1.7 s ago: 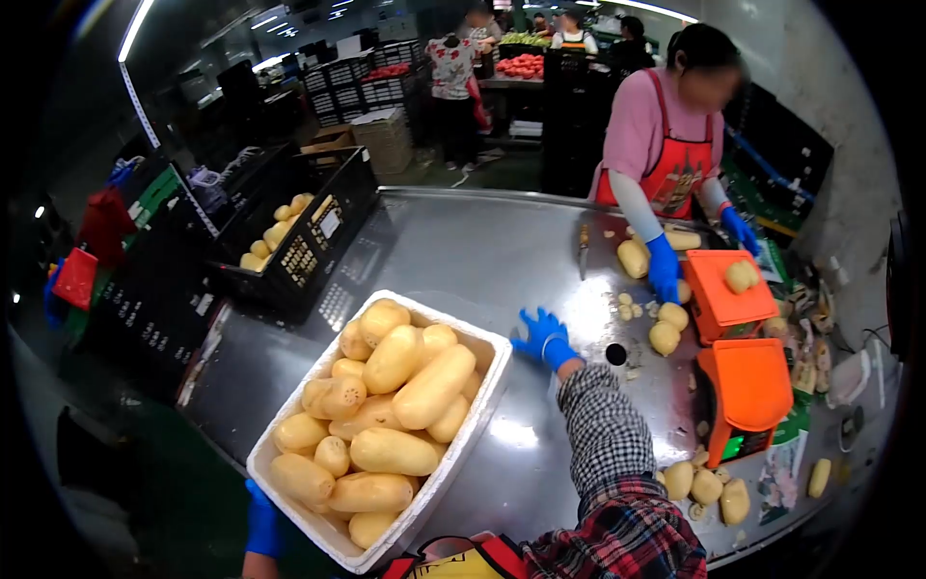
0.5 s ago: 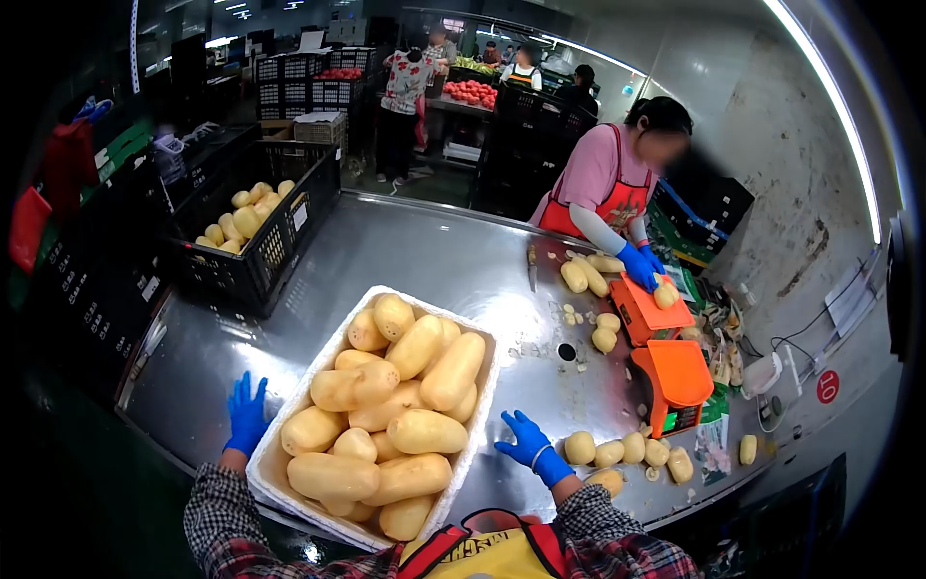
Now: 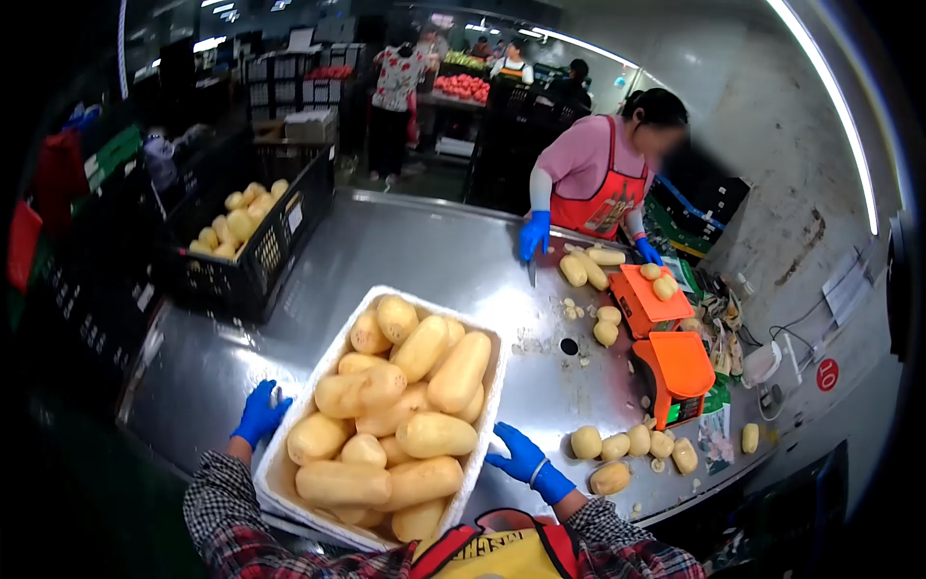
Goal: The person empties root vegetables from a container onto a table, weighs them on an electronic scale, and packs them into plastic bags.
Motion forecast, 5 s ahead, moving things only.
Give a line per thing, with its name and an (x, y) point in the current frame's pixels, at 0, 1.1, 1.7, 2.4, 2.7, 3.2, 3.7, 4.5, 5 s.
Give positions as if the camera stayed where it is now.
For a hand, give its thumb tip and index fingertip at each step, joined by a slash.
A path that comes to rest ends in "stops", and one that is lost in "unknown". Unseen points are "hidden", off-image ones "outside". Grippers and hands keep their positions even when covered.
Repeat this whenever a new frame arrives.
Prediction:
white foam box: (385, 418) (385, 418) (383, 420) (355, 450) (317, 459) (314, 442) stops
pile of peeled potatoes: (388, 415) (388, 415) (382, 415) (353, 444) (314, 453) (302, 434) stops
left hand: (289, 401)/(275, 383) (276, 410)/(298, 423) (311, 431)/(329, 440) (290, 468)/(303, 471) (283, 468)/(291, 470) (487, 498)/(417, 448) (494, 448)/(447, 406) (562, 369)/(545, 335) (522, 336)/(505, 305)
right hand: (484, 458)/(491, 423) (474, 481)/(482, 439) (470, 463)/(469, 442) (447, 480)/(437, 456) (408, 486)/(403, 468) (457, 492)/(438, 443) (586, 383)/(591, 333) (585, 382)/(596, 336) (586, 381)/(599, 335)

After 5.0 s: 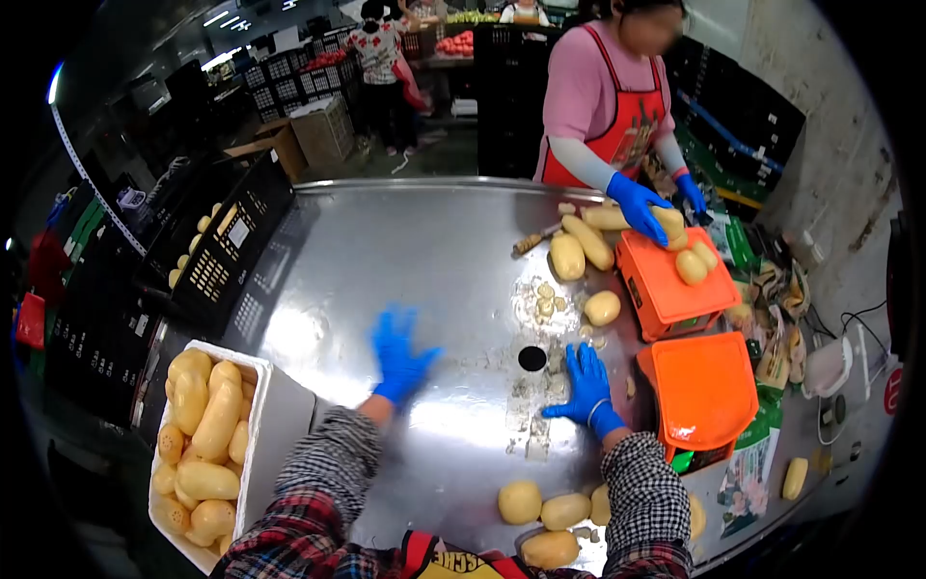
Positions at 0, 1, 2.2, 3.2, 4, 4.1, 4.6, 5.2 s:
left hand: (441, 353)/(414, 313) (540, 376)/(542, 338) (527, 380)/(531, 339) (486, 414)/(455, 353) (364, 354)/(325, 313) (374, 358)/(337, 312) (493, 382)/(488, 328) (424, 356)/(401, 312)

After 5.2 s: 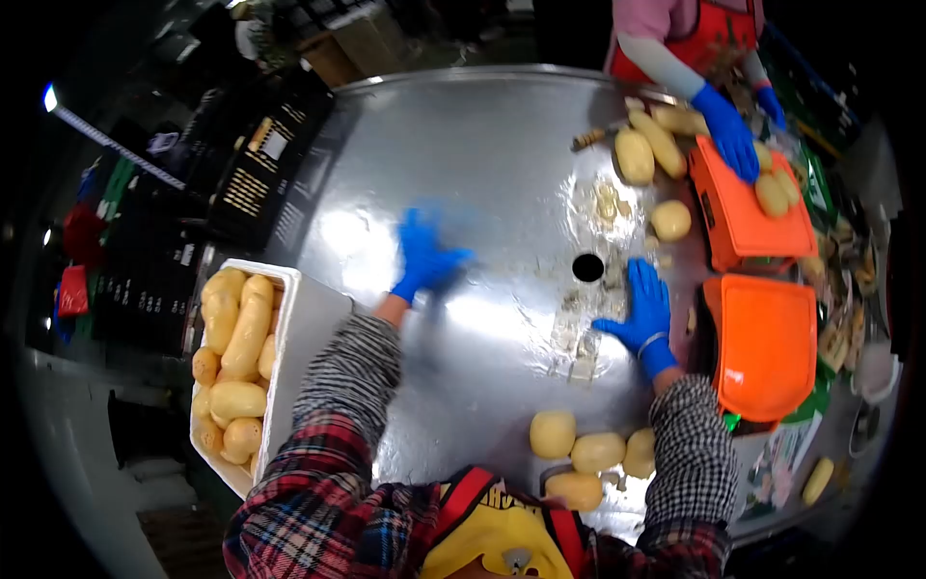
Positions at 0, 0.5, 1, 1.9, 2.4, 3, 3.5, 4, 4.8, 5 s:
small potato trimmings: (611, 203) (611, 203) (611, 203) (628, 214) (636, 393) (620, 409) (628, 411) stops
left hand: (468, 257)/(443, 209) (505, 287)/(501, 215) (573, 319)/(577, 255) (463, 415)/(440, 338) (463, 418)/(439, 342) (428, 439)/(397, 370) (582, 329)/(562, 270) (449, 300)/(438, 226) (415, 239)/(384, 187) (434, 247)/(426, 188)
right hand: (596, 326)/(635, 262) (597, 322)/(634, 261) (600, 321)/(637, 260) (595, 255)/(595, 204) (618, 406)/(626, 362) (616, 428)/(639, 391) (630, 307)/(665, 263) unknown

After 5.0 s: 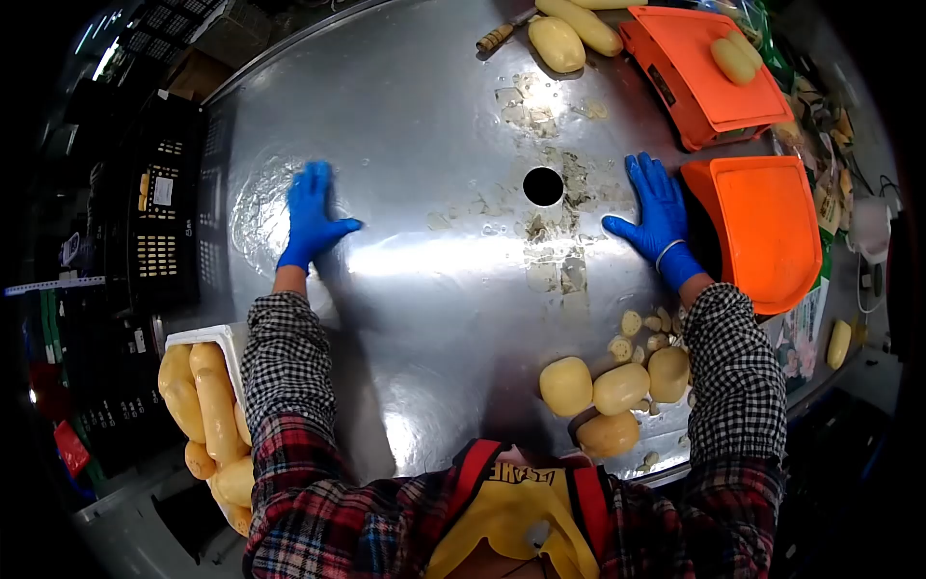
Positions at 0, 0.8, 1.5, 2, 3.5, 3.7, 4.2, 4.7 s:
left hand: (358, 224)/(324, 163) (405, 209)/(368, 154) (513, 234)/(507, 151) (395, 345)/(328, 292) (465, 401)/(394, 363) (516, 303)/(461, 246) (497, 222)/(436, 159) (400, 245)/(367, 171)

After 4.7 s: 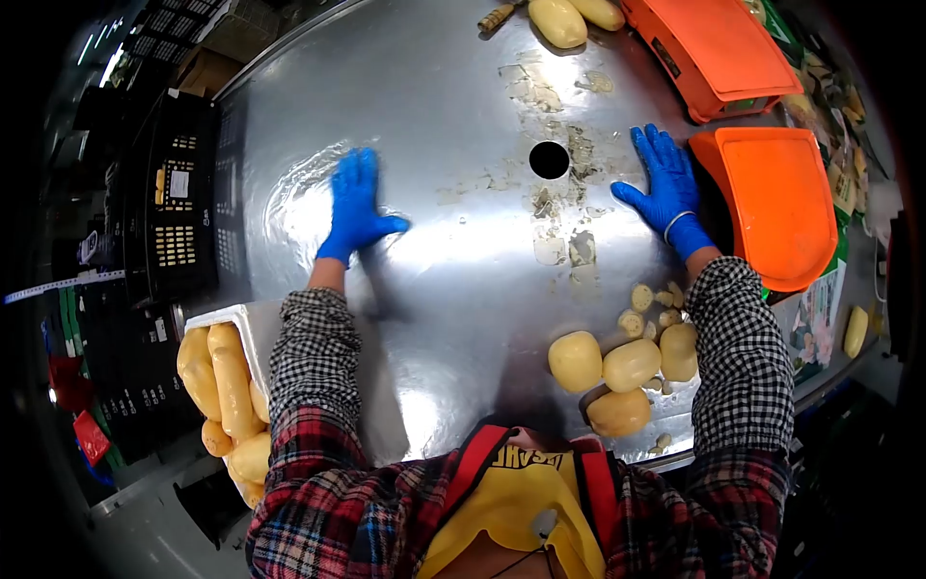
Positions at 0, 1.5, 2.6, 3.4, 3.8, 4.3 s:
white foam box: (239, 398) (239, 398) (239, 398) (239, 398) (239, 398) (270, 422)
pile of peeled potatoes: (224, 405) (224, 405) (224, 405) (224, 405) (224, 405) (249, 424)
left hand: (407, 222)/(372, 152) (440, 111)/(418, 91) (551, 208)/(495, 157) (509, 299)/(435, 239) (558, 199)/(540, 151) (178, 456)/(151, 455)
right hand: (618, 187)/(639, 130) (407, 86)/(417, 89) (551, 149)/(538, 126) (577, 244)/(590, 161) (542, 160)/(529, 124) (533, 239)/(520, 197)

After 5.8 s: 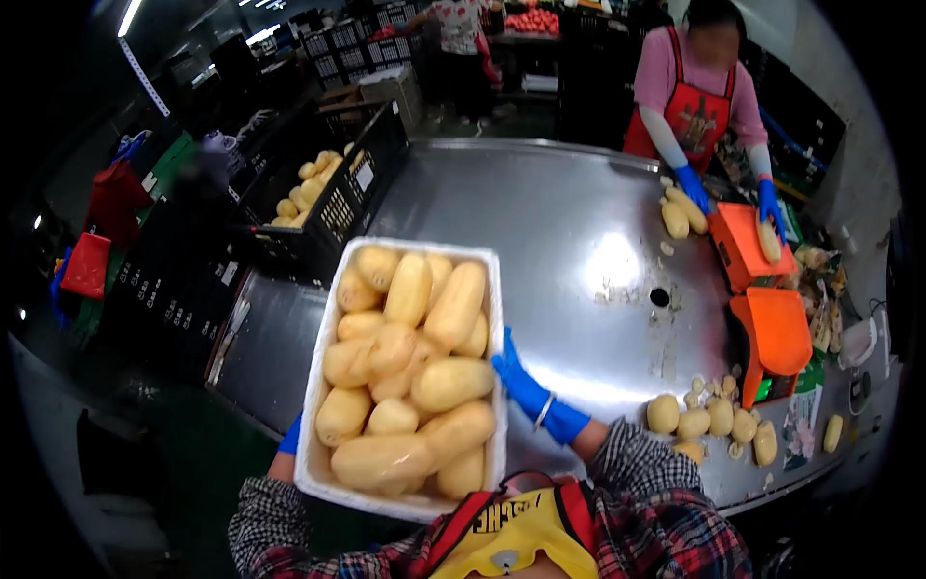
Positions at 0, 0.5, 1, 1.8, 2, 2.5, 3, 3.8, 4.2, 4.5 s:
white foam box: (404, 376) (484, 345) (520, 329) (654, 297) (652, 291) (616, 291) (386, 343) (259, 399) (292, 349) (315, 375)
pile of peeled potatoes: (407, 371) (499, 328) (550, 325) (609, 336) (629, 323) (661, 345) (627, 328) (631, 307) stops
left hand: (372, 335)/(393, 341) (397, 362)/(400, 367) (518, 317)/(501, 301) (710, 271)/(688, 233) (714, 281)/(685, 231) (677, 267)/(652, 210) (457, 322)/(456, 289) (192, 439)/(193, 433) (256, 424)/(263, 418) (253, 386)/(217, 381)
right hand: (487, 354)/(507, 325) (544, 184)/(540, 174) (609, 213)/(594, 195) (673, 250)/(674, 242) (676, 255)/(682, 246) (743, 302)/(739, 281) (723, 373)/(720, 349) (666, 396)/(662, 375) (690, 401)/(684, 377) (743, 419)/(743, 398)

